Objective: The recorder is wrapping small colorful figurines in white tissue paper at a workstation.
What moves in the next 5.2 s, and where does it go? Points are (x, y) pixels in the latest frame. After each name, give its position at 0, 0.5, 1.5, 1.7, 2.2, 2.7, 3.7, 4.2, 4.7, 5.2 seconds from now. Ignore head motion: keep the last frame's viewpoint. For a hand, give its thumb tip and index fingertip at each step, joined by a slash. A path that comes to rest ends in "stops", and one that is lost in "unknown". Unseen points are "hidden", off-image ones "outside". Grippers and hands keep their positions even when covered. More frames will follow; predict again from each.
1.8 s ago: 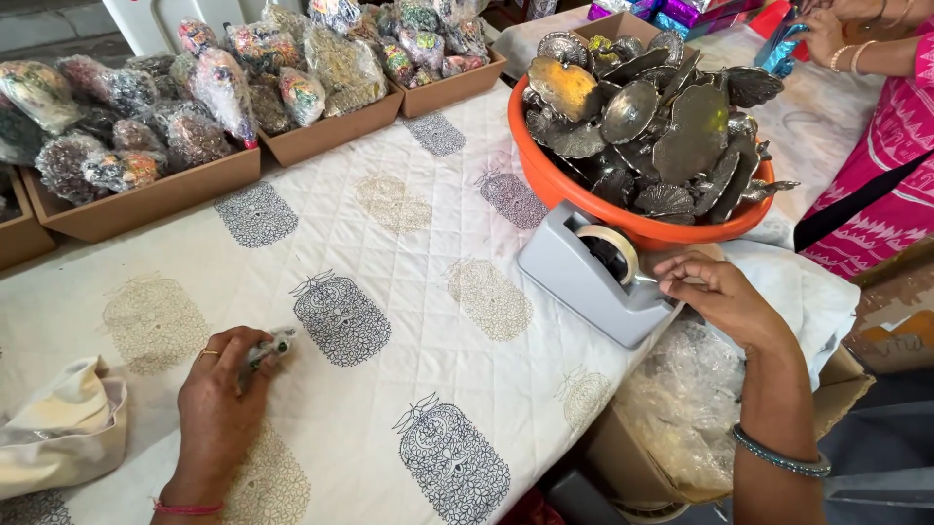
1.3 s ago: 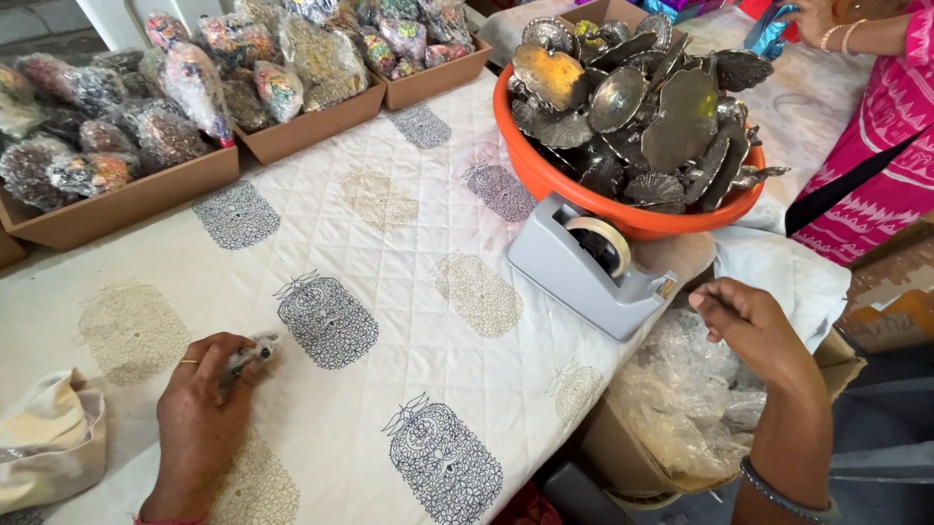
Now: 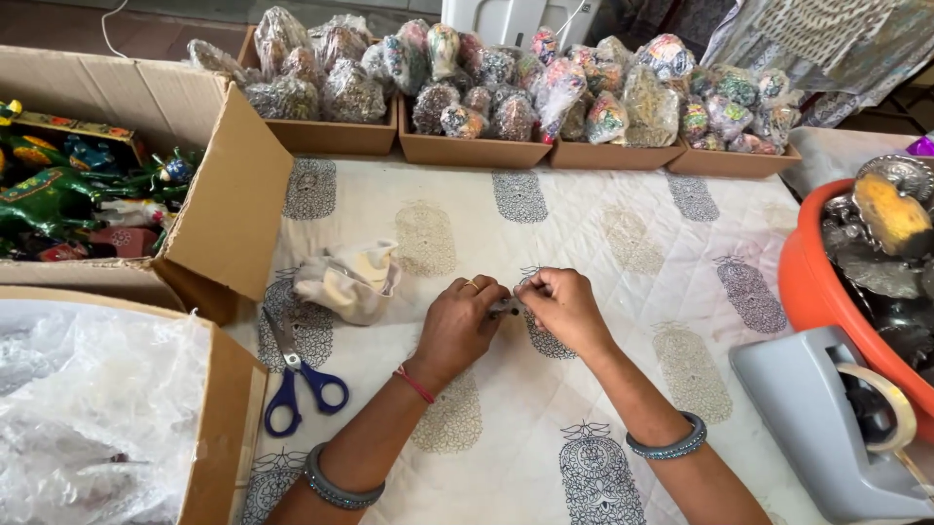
small plastic-wrapped figurine: (505, 305) (505, 304) (505, 301) (501, 299) (495, 285) (492, 283) (496, 286) (487, 287) (498, 287) (497, 284)
left hand: (499, 315)/(503, 298) (499, 318)/(508, 294) (497, 308)/(501, 291) (491, 301)/(494, 282) (491, 285)/(493, 279) (485, 283)/(488, 276) (490, 308)/(488, 267) (479, 303)/(482, 272) stops
right hand: (518, 290)/(522, 298) (522, 299)/(528, 278) (523, 305)/(534, 296) (515, 295)/(527, 289) (512, 286)/(506, 275) (510, 284)/(508, 272) (508, 296)/(504, 279) (506, 300)/(498, 276) (502, 302)/(509, 262) (495, 302)/(499, 271)

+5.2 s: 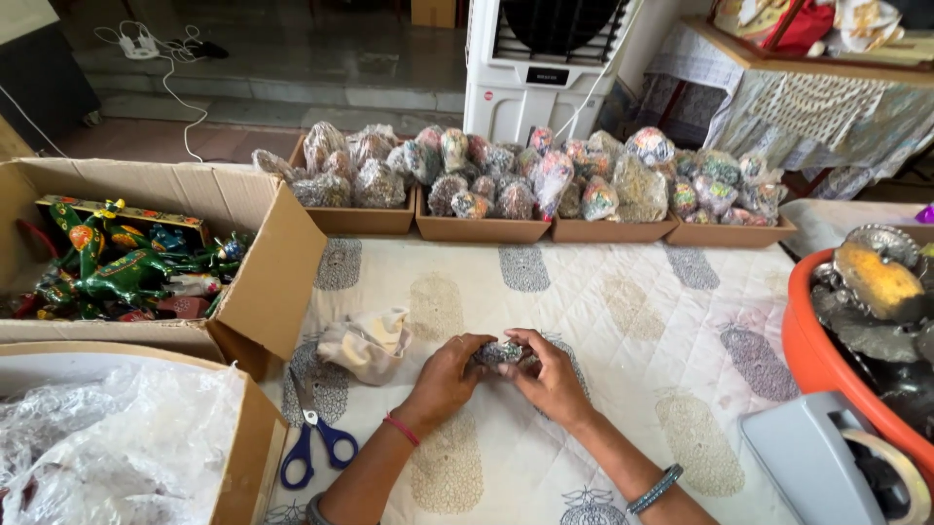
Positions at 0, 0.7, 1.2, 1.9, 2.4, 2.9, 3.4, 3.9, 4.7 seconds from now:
small plastic-wrapped figurine: (499, 353) (505, 347) (504, 334) (470, 153) (469, 161) (463, 166) (462, 168) (462, 168) (470, 165)
left hand: (482, 372)/(491, 339) (478, 354)/(468, 318) (474, 352)/(471, 322) (477, 354)/(479, 339) (477, 353)/(479, 341) (476, 352)/(479, 340) (478, 351)/(479, 340) (454, 336)/(459, 327) (478, 181)/(456, 162)
right hand: (500, 369)/(503, 340) (506, 360)/(515, 347) (511, 346)/(522, 337) (474, 154)/(481, 153) (470, 171)/(480, 172) (463, 177)/(481, 173) (485, 228)/(481, 226) (467, 334)/(469, 336) (468, 335)/(472, 337)

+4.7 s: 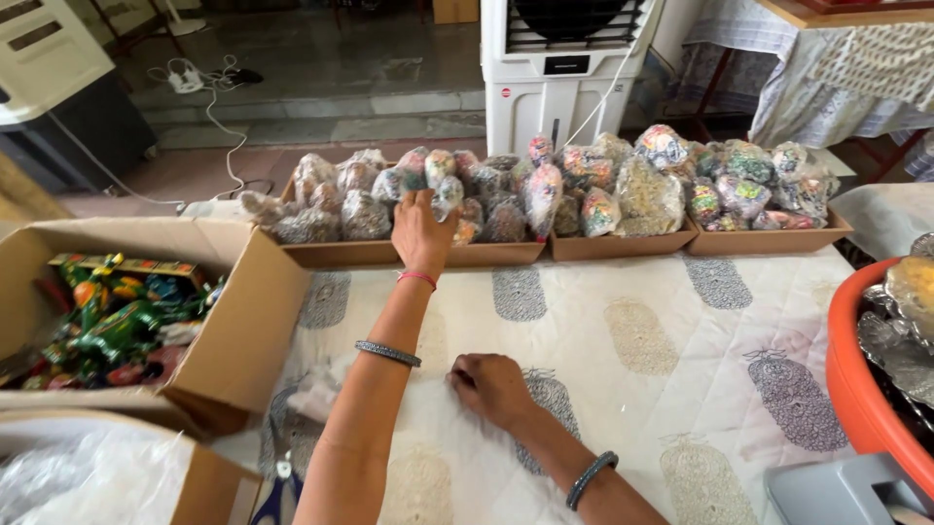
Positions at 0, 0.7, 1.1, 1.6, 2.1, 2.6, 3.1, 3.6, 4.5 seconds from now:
white wiping cloth: (312, 394) (312, 394) (312, 394) (316, 420) (329, 415) (329, 411) (329, 413) (330, 413) (463, 387)
small painted teal and red figurine: (172, 281) (172, 281) hidden hidden hidden hidden hidden (185, 264) (441, 264)
left hand: (458, 210)/(433, 193) (436, 195)/(418, 182) (254, 149)/(232, 187) (94, 337)/(104, 312) (174, 306)/(185, 288) (191, 304)/(168, 286) (180, 292)/(178, 286) (163, 255)/(156, 260) (417, 249)/(427, 260)
right hand: (452, 378)/(458, 378) (449, 378)/(455, 380) (383, 385)/(388, 371) (338, 433)/(326, 409) (356, 422)/(327, 403) (353, 421)/(329, 399) (353, 424)/(332, 399) (353, 423)/(331, 399) (455, 404)/(452, 381)

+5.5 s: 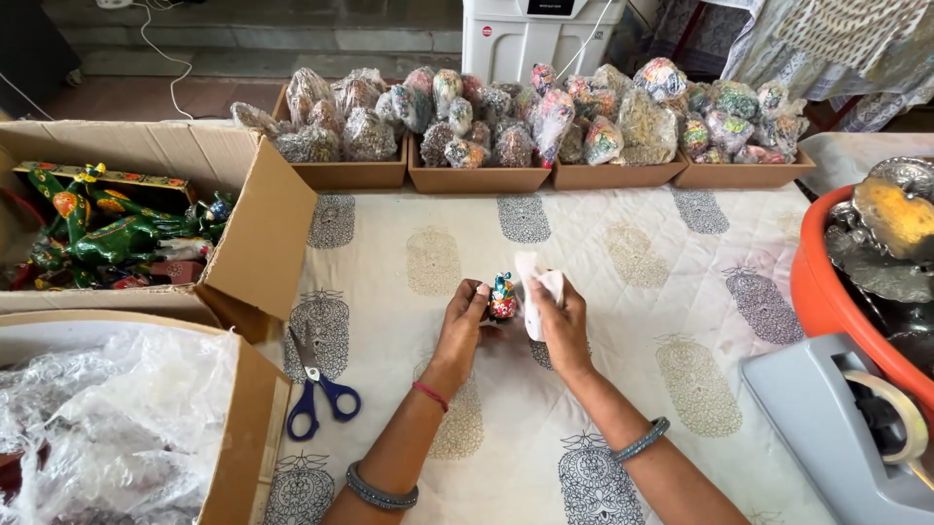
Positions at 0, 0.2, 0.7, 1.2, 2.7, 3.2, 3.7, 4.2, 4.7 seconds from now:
white wiping cloth: (537, 289) (509, 289) (493, 301) (534, 290) (515, 300) (510, 292) (537, 299) (521, 303) (503, 299)
small painted teal and red figurine: (502, 299) (492, 308) (470, 274) (505, 294) (489, 299) (480, 302) (495, 303) (506, 303) (490, 306)
left hand: (484, 284)/(492, 294) (479, 284)/(487, 292) (457, 280)/(458, 282) (506, 311)/(502, 282) (494, 313)/(485, 293) (484, 316)/(480, 299) (494, 317)/(485, 291) (515, 348)/(488, 268) (493, 322)/(487, 292)
right hand: (530, 287)/(523, 285) (507, 302)/(507, 269) (492, 324)/(491, 296) (522, 293)/(528, 287) (514, 309)/(511, 285) (527, 322)/(485, 297) (540, 314)/(528, 309) (508, 315)/(510, 295) (498, 308)/(501, 285)

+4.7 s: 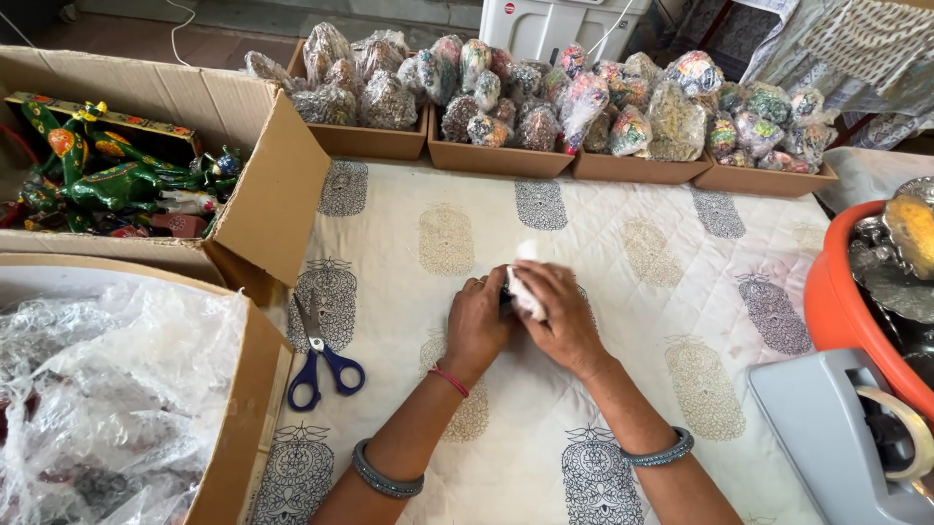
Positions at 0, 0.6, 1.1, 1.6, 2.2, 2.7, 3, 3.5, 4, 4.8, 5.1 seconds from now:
white wiping cloth: (524, 286) (526, 279) (544, 281) (515, 287) (524, 289) (536, 284) (542, 284) (539, 287) (547, 276) (526, 301) (530, 283)
small painted teal and red figurine: (506, 292) (502, 287) (510, 283) (487, 278) (498, 283) (515, 280) (516, 287) (520, 298) (510, 275) (498, 265) (502, 271)
left hand: (507, 309)/(504, 277) (503, 301)/(496, 277) (500, 292)/(493, 276) (486, 285)/(479, 273) (496, 291)/(496, 272) (526, 325)/(504, 263) (522, 324)/(503, 263) (521, 325)/(515, 271) (500, 285)/(500, 266) (489, 262)/(496, 256) (490, 260)/(510, 264)
right hand: (518, 295)/(524, 272) (520, 294)/(525, 270) (536, 291)/(541, 270) (546, 312)/(504, 278) (535, 306)/(517, 268) (522, 301)/(535, 281) (526, 287)/(533, 281) (532, 291)/(533, 265) (548, 282)/(548, 257) (531, 313)/(520, 299) (543, 295)/(529, 267)

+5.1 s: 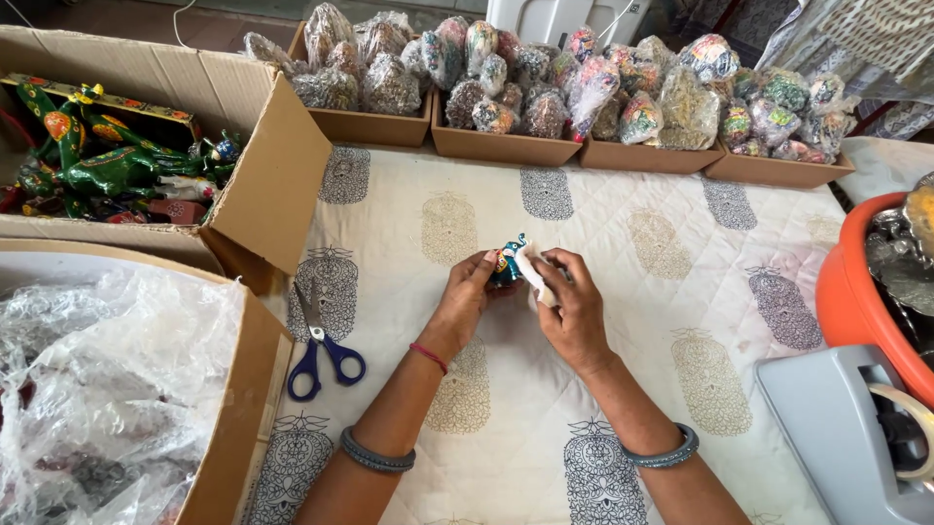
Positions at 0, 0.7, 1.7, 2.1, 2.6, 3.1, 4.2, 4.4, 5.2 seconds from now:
small painted teal and red figurine: (506, 262) (517, 262) (515, 269) (504, 264) (516, 279) (510, 275) (508, 263) stops
left hand: (494, 251)/(514, 255) (515, 270)/(506, 240) (518, 287)/(513, 248) (490, 259)/(503, 241) (506, 267)/(523, 268) (497, 259)/(513, 280) (510, 286)/(507, 254) (508, 284)/(506, 252) (505, 266)/(512, 251)
right hand: (547, 287)/(534, 258) (545, 296)/(534, 269) (532, 281)/(544, 272) (530, 289)/(531, 281) (554, 289)/(533, 253) (524, 298)/(521, 255) (514, 293)/(508, 263) (524, 296)/(507, 268) (541, 290)/(529, 283)

